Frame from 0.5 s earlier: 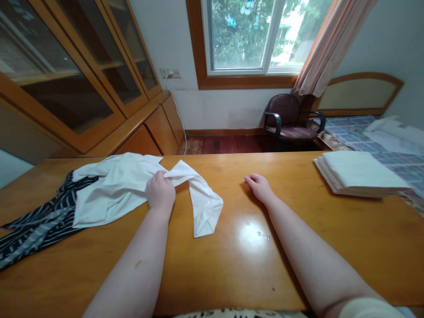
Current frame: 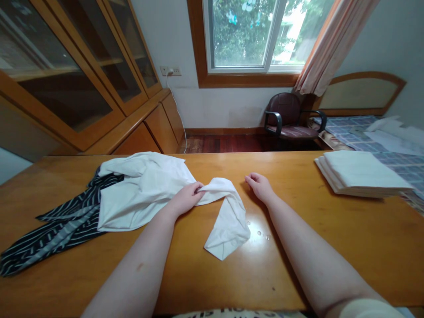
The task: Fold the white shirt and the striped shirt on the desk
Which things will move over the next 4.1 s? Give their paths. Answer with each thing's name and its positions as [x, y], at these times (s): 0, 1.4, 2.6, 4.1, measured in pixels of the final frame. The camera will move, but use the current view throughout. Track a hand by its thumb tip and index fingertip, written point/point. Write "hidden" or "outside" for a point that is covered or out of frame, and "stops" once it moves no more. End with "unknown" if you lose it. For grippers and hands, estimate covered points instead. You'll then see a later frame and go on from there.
white button-up shirt: [151, 187] [200, 186] [213, 187] [220, 180]
black striped shirt: [70, 219] [91, 210] stops
left hand: [203, 190]/[205, 191] [128, 184]/[115, 190] [203, 191]/[197, 172] [208, 190]/[211, 177]
right hand: [245, 177]/[248, 184] [290, 169]/[292, 168] [254, 178]/[255, 184] [272, 167]/[268, 160]

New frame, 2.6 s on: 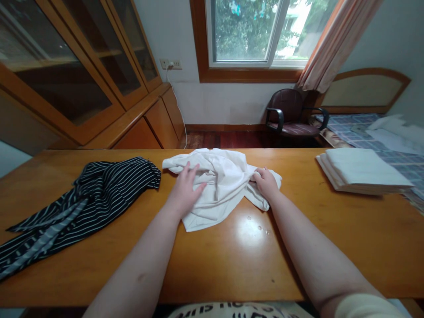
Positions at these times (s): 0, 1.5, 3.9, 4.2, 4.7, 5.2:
white button-up shirt: [215, 182] [222, 175] [213, 183] [211, 183] [209, 183] [213, 186]
left hand: [204, 186]/[198, 168] [209, 185]/[212, 172] [157, 163]/[165, 166] [170, 166]/[164, 168] [156, 170]/[152, 173] [202, 180]/[195, 168]
right hand: [255, 174]/[256, 180] [273, 163]/[270, 156] [269, 172]/[271, 170] [266, 166]/[267, 167] [259, 172]/[260, 171] [244, 178]/[239, 172]

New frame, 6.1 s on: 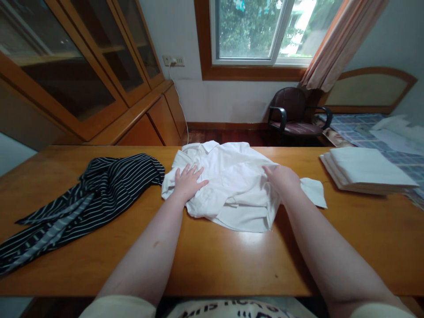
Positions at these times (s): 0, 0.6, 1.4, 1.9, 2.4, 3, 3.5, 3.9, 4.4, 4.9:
right hand: [264, 168]/[271, 174] [284, 174]/[287, 175] [313, 166]/[312, 158] [278, 168]/[282, 159] [302, 162]/[301, 157] [258, 172]/[250, 173] [260, 170]/[259, 172] [260, 170]/[259, 172] [261, 170]/[259, 172] [261, 171]/[260, 169]

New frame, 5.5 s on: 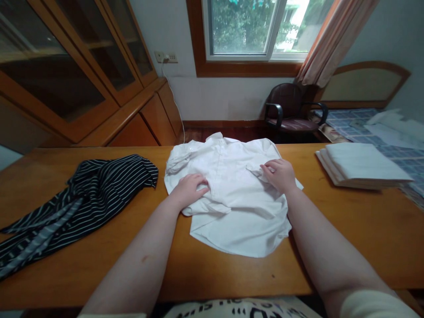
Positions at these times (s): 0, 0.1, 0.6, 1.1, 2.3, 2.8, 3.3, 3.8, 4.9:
white button-up shirt: [231, 193] [230, 194] [229, 190] [230, 188] [230, 187] [226, 198] [228, 207] [230, 208] [230, 210]
left hand: [208, 189]/[206, 187] [210, 189]/[210, 181] [206, 184]/[201, 177] [207, 192]/[199, 172] [197, 209]/[197, 183] [174, 231]/[184, 190] [171, 230]/[184, 190] [233, 181]/[227, 166] [237, 186]/[230, 169]
right hand: [260, 167]/[262, 169] [255, 170]/[260, 177] [255, 174]/[254, 170] [254, 178]/[258, 165] unknown

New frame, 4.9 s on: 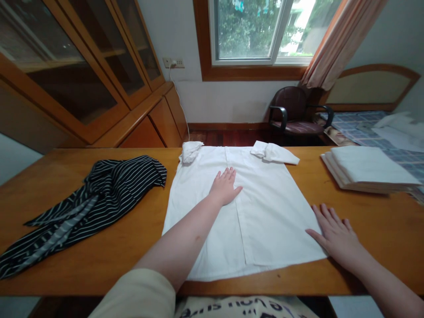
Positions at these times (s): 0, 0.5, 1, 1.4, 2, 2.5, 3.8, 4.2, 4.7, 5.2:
white button-up shirt: [235, 210] [237, 211] [233, 210] [234, 214] [235, 220] [235, 223] [233, 219] [233, 219] [236, 220] [236, 220]
left hand: [242, 187]/[235, 171] [242, 187]/[236, 171] [228, 178]/[224, 167] [223, 184]/[214, 171] [221, 197]/[214, 182] [220, 210]/[215, 193] [227, 188]/[220, 174] [224, 187]/[220, 175] [201, 177]/[194, 167] [226, 187]/[228, 181]
right hand: [306, 227]/[313, 207] [266, 169]/[265, 159] [244, 174]/[246, 161] [246, 181]/[249, 166] [248, 192]/[252, 176] [250, 205]/[254, 186] [234, 189]/[238, 174] [237, 187]/[238, 175] [242, 178]/[240, 175] [241, 180]/[238, 175]

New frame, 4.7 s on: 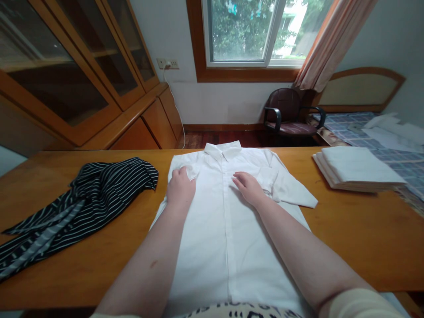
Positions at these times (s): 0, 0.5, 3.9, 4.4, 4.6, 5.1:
left hand: [193, 179]/[186, 169] [218, 189]/[220, 183] [168, 199]/[171, 189] [160, 196]/[162, 194] stops

